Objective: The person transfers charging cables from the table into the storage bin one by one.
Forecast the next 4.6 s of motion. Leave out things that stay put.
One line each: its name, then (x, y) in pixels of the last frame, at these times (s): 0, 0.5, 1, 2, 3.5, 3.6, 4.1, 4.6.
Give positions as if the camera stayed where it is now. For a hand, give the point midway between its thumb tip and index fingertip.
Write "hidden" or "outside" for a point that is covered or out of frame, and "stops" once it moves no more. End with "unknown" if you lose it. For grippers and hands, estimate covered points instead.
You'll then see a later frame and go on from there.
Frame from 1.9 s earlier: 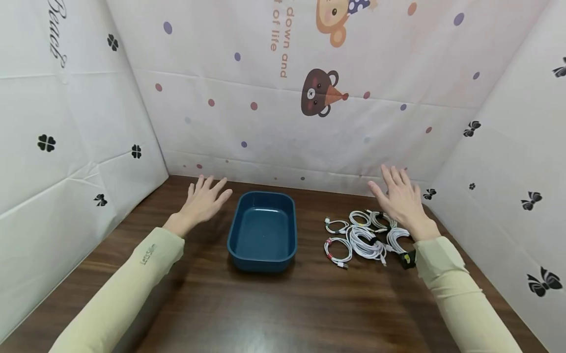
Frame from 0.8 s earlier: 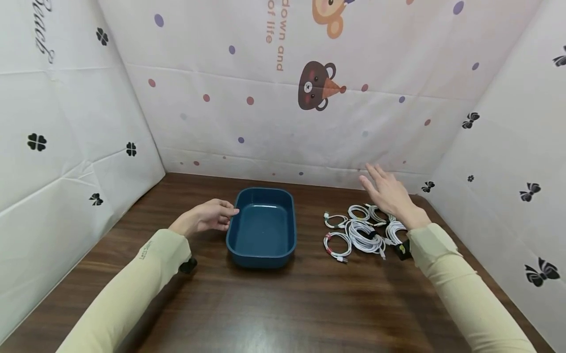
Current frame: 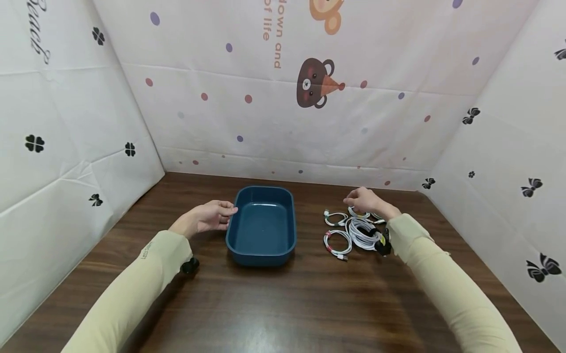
short white looped charging cable: (335, 218) (335, 218) (334, 217) (331, 211) (331, 205) (331, 205) (329, 202) (327, 199)
right hand: (348, 202) (344, 213) (345, 216) (340, 204) (342, 199) (342, 198) (340, 195) (337, 192)

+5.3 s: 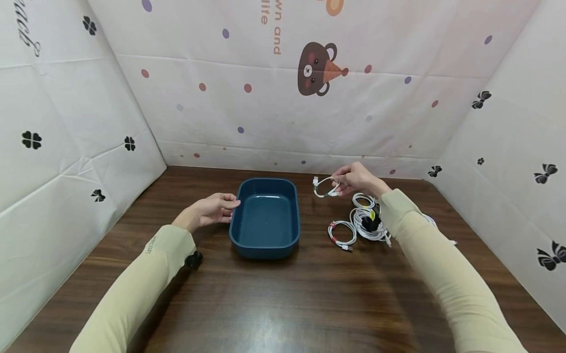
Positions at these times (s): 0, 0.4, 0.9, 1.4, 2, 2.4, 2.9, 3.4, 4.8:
short white looped charging cable: (325, 187) (324, 185) (320, 183) (314, 182) (307, 182) (302, 182) (296, 182) (292, 182) (277, 182)
right hand: (336, 178) (334, 177) (330, 175) (325, 173) (317, 172) (312, 172) (306, 172) (302, 172) (287, 173)

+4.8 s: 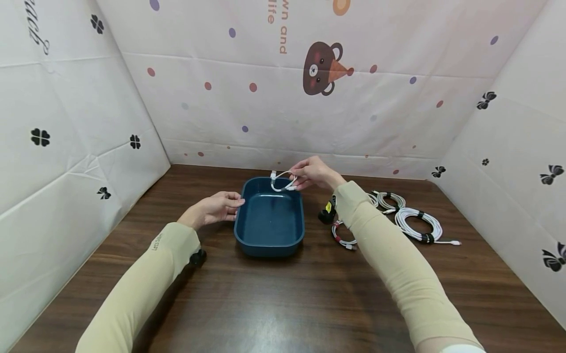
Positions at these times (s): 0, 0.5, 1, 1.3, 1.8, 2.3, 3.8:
short white looped charging cable: (282, 181) (277, 181) (273, 183) (271, 184) (268, 186) (268, 202) (268, 202)
right hand: (292, 172) (286, 173) (281, 174) (280, 174) (276, 176) (280, 177) (319, 174)

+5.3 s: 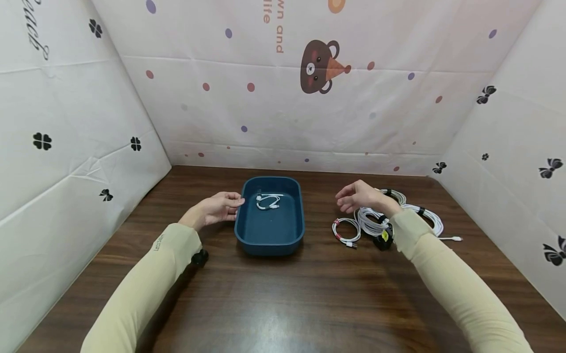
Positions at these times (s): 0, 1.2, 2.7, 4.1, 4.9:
coiled white cable with red ties: (346, 231) (346, 231) (339, 227) (341, 206) (335, 198)
right hand: (342, 201) (346, 222) (342, 216) (346, 199) (341, 192)

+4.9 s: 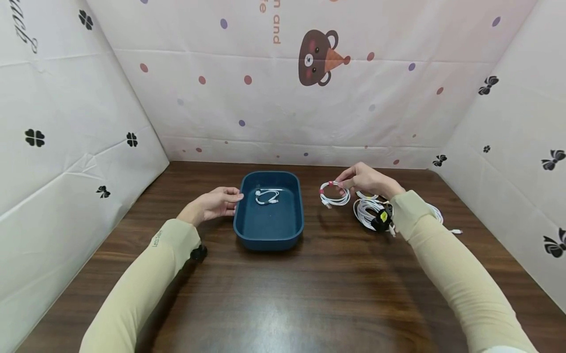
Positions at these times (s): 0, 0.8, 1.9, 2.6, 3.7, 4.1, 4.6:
coiled white cable with red ties: (334, 193) (329, 188) (321, 183) (314, 181) (298, 180) (294, 180) (289, 180)
right hand: (340, 186) (335, 179) (327, 175) (320, 173) (304, 172) (300, 172) (295, 172)

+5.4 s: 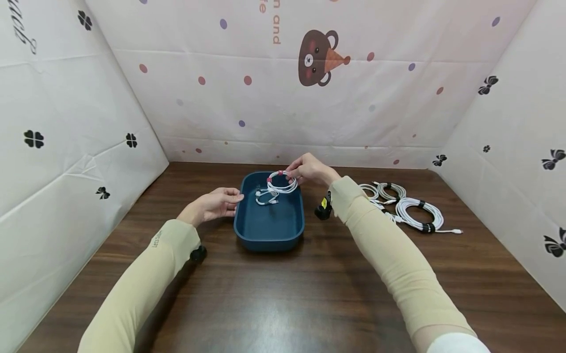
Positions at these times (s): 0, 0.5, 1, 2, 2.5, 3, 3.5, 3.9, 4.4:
coiled white cable with red ties: (282, 182) (276, 183) (274, 185) (275, 190) (275, 193) (276, 196) stops
right hand: (288, 174) (283, 174) (279, 175) (280, 180) (279, 182) (278, 181) (291, 169) (315, 160) (332, 162)

